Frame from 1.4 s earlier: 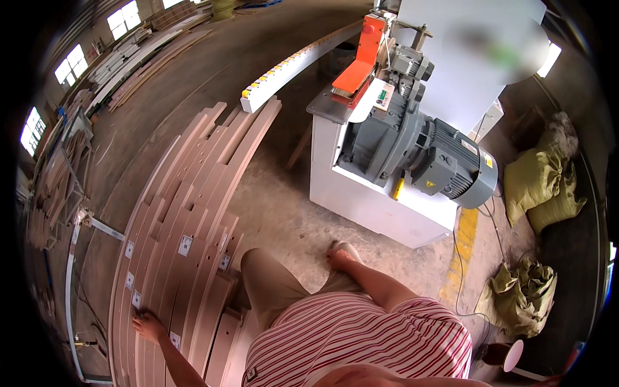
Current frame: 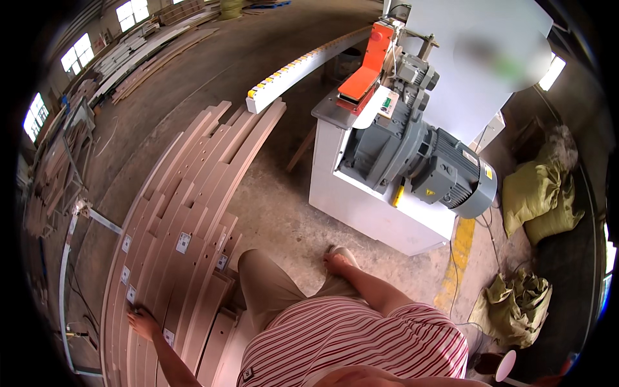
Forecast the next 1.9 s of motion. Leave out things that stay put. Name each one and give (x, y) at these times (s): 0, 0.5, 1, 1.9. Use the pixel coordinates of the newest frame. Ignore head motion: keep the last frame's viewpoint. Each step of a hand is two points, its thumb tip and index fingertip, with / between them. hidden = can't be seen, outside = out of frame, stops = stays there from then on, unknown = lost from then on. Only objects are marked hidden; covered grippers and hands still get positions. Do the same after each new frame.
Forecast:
right hand: (325, 263)/(325, 261) (325, 262)/(326, 261) (325, 262)/(325, 260) (333, 184)/(332, 190)

